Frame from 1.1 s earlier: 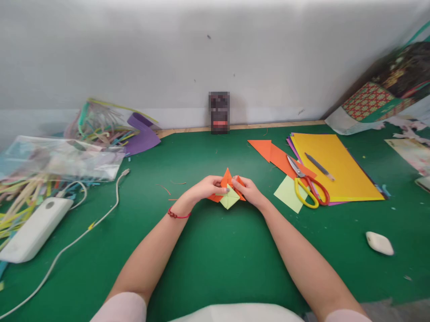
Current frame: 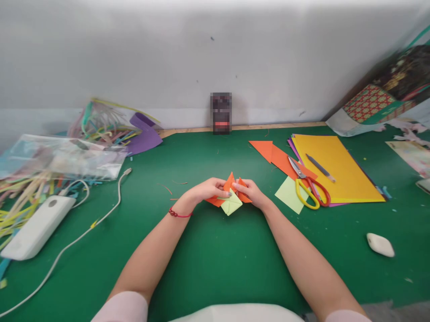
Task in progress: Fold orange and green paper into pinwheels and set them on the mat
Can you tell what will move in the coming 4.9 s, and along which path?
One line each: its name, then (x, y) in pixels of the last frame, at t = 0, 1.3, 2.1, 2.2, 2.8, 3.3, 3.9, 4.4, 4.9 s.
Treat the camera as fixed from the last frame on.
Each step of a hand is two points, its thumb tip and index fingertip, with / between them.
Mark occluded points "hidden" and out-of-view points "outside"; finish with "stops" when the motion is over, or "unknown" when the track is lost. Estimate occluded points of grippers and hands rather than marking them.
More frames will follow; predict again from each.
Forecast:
orange and green paper pinwheel: (228, 195) (226, 196) (226, 197) (226, 196) (224, 201) stops
left hand: (232, 197)/(232, 195) (232, 183)/(225, 188) (231, 178)/(226, 185) (230, 176)/(226, 183) (236, 185)/(222, 190) (232, 177)/(224, 190) (234, 179)/(221, 191) (230, 176)/(225, 186) (229, 176)/(230, 183)
right hand: (233, 184)/(236, 192) (230, 188)/(234, 194) (228, 189)/(232, 194) (228, 187)/(233, 192) (227, 194)/(233, 196) stops

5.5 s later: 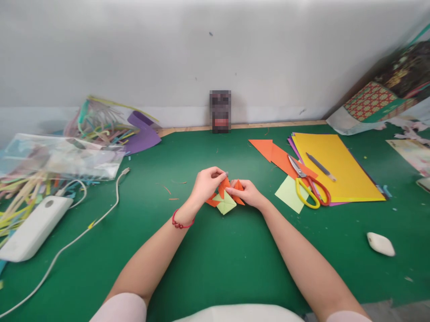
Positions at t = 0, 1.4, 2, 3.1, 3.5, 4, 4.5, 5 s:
orange and green paper pinwheel: (223, 198) (224, 199) (217, 189) (228, 143) (225, 156) (221, 163) (219, 162) (227, 167)
folded orange paper blade: (239, 192) (238, 193) (238, 192) (240, 164) (246, 177) (241, 172) (255, 160) (246, 153)
left hand: (227, 175)/(226, 179) (228, 172)/(227, 182) (214, 162)/(215, 172) unknown
right hand: (226, 191)/(234, 195) (226, 191)/(232, 195) (237, 178)/(228, 192) (237, 158)/(228, 156) (234, 181)/(228, 175) (239, 156)/(229, 168) (261, 141)/(242, 152) (250, 149)/(245, 150)

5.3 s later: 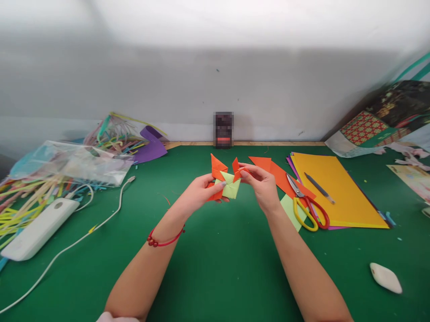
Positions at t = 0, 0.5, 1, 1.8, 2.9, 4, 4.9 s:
orange and green paper pinwheel: (224, 181) (224, 182) (224, 184) (226, 184) (226, 182) (232, 188) (236, 187)
folded orange paper blade: (238, 171) (241, 171) (245, 176) (245, 178) (245, 178) (248, 189) (253, 182)
left hand: (230, 183)/(230, 182) (228, 185)/(230, 184) (228, 186)/(231, 186) (231, 189)/(232, 189) (230, 187)/(232, 186) (234, 191)/(236, 192) (223, 181)/(237, 173)
right hand: (241, 171)/(240, 170) (244, 173)/(243, 173) (246, 179)/(244, 179) (244, 180)/(241, 185) (248, 178)/(248, 179) (244, 188)/(245, 192) (254, 175)/(252, 178)

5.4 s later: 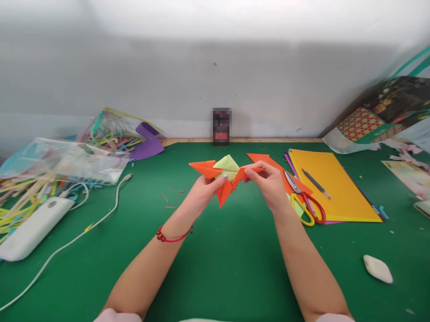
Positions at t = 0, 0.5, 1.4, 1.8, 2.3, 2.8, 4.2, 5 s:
folded orange paper blade: (242, 174) (239, 180) (238, 180) (233, 184) (234, 179) (234, 178) (238, 177) (241, 177)
left hand: (229, 175)/(230, 173) (229, 175)/(222, 179) (229, 177)/(224, 181) (228, 176)/(223, 177) (226, 173)/(222, 174) (225, 172)/(220, 174) (223, 170)/(218, 174) (227, 171)/(222, 174)
right hand: (243, 170)/(243, 174) (233, 183)/(234, 183) (231, 183)/(232, 184) (229, 187)/(227, 189) (228, 178)/(227, 177) (229, 177)/(229, 179) (230, 177)/(232, 178) (231, 174)/(235, 177)

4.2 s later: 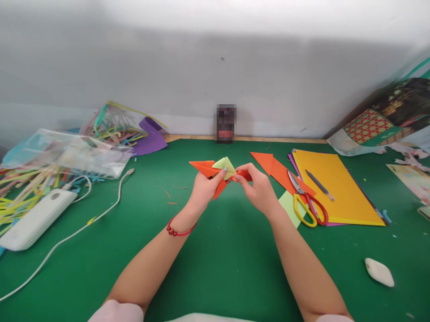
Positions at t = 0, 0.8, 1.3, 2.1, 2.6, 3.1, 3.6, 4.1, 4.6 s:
folded orange paper blade: (243, 175) (246, 176) (245, 176) (244, 180) (240, 181) (236, 180) (240, 173) (243, 177) (235, 183)
right hand: (235, 175)/(236, 176) (236, 172)/(239, 175) (236, 172)/(238, 177) (235, 176)/(236, 181) (230, 179)/(235, 184) (231, 176)/(232, 180) (239, 169)/(241, 175) (235, 174)/(238, 178) (229, 180)/(227, 184)

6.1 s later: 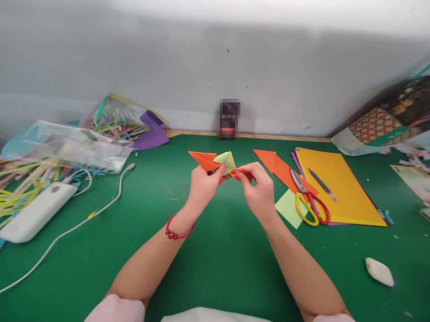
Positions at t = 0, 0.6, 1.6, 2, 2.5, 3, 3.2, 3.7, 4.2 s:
left hand: (230, 163)/(225, 166) (230, 168)/(228, 174) (231, 170)/(229, 175) (232, 173)/(232, 176) (232, 167)/(230, 168) (233, 171)/(233, 169) (234, 170)/(233, 169) (234, 167)/(232, 167) (232, 172)/(229, 176)

